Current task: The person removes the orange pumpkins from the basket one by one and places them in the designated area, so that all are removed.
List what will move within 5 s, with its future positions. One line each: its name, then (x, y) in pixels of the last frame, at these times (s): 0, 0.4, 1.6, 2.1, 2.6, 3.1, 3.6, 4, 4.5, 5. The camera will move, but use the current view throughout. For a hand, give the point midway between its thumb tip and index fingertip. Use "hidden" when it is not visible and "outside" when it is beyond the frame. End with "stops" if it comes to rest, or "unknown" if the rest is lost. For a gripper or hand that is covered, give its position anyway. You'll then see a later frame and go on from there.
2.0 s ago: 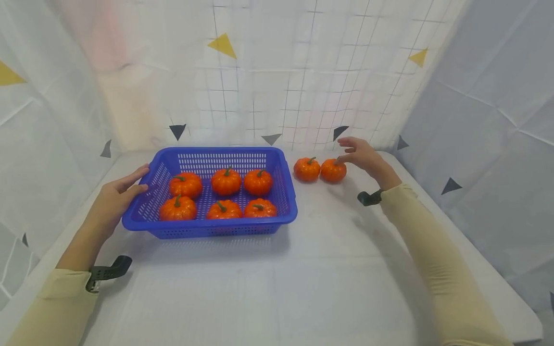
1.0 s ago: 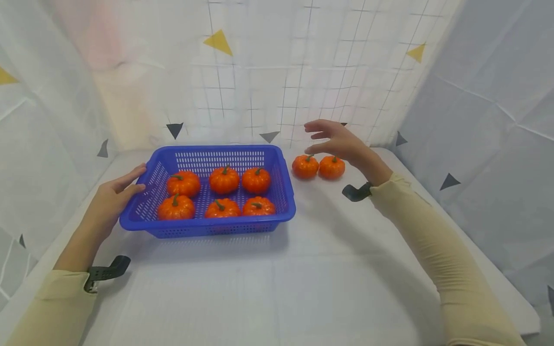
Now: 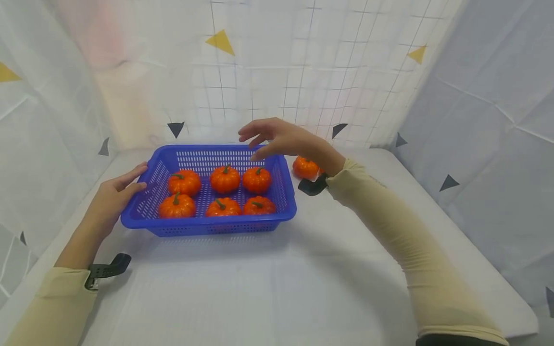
small orange pumpkin: (223, 209) (223, 209) (223, 209) (223, 209) (223, 209) (222, 208) (218, 205) (216, 203) (217, 199) (219, 193)
right hand: (249, 148) (237, 155) (219, 195) (224, 209) (227, 211) (228, 210) (221, 208) (219, 204) (219, 197) (221, 190)

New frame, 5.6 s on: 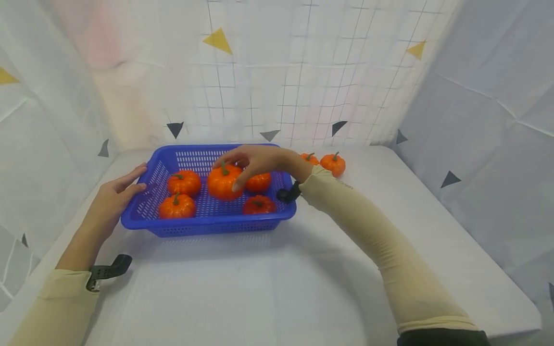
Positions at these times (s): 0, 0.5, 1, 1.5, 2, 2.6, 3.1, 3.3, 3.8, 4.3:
small orange pumpkin: (226, 183) (237, 171) (248, 161) (258, 153) (269, 147) (281, 144) (295, 143) (301, 143) (313, 143) (322, 142)
right hand: (228, 179) (239, 167) (250, 159) (261, 150) (271, 142) (285, 139) (299, 138) (304, 139) (316, 140) (324, 139)

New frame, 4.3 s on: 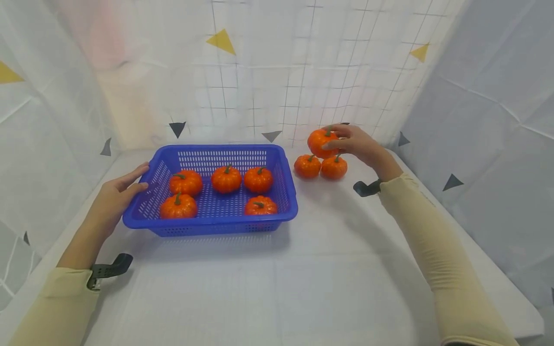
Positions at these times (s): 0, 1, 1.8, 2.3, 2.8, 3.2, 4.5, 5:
small orange pumpkin: (324, 143) (342, 142) (352, 145) (357, 148) (360, 154) (360, 158) (360, 167) (360, 167)
right hand: (326, 141) (345, 139) (358, 140) (363, 145) (367, 150) (369, 155) (367, 164) (369, 161)

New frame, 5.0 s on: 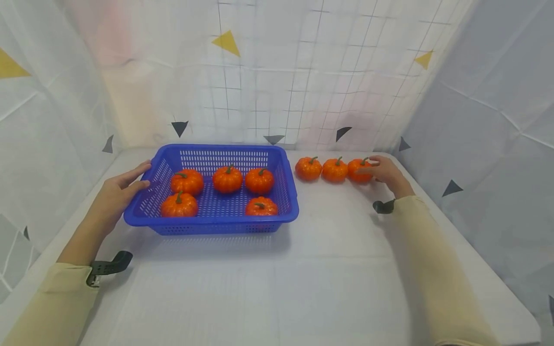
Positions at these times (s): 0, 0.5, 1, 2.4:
right hand: (370, 165) (371, 153) (353, 142) (268, 139)

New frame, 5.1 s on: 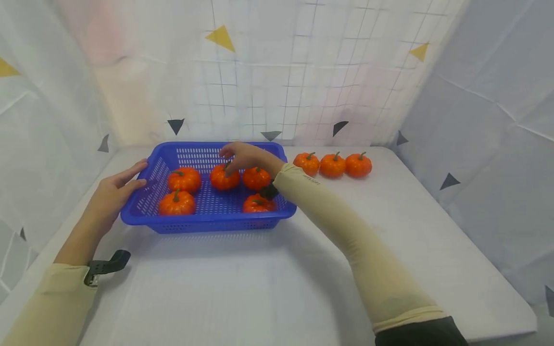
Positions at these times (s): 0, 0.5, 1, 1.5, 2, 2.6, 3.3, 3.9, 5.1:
small orange pumpkin: (225, 177) (224, 178) (222, 179) (222, 176) (221, 169) (217, 167) (224, 156) (236, 150) (261, 145)
right hand: (228, 166) (229, 171) (228, 175) (226, 171) (224, 165) (220, 162) (227, 151) (239, 145) (266, 140)

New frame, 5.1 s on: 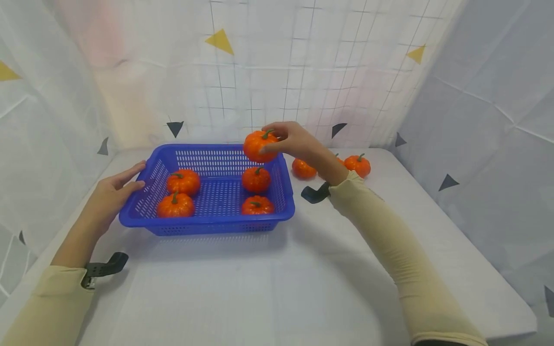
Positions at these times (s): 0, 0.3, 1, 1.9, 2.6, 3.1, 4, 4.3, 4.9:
small orange pumpkin: (261, 146) (269, 148) (283, 150) (297, 154) (308, 164) (313, 170) (310, 180) (310, 182) (308, 185)
right hand: (265, 141) (274, 143) (288, 146) (303, 150) (315, 158) (318, 166) (316, 175) (317, 177) (315, 180)

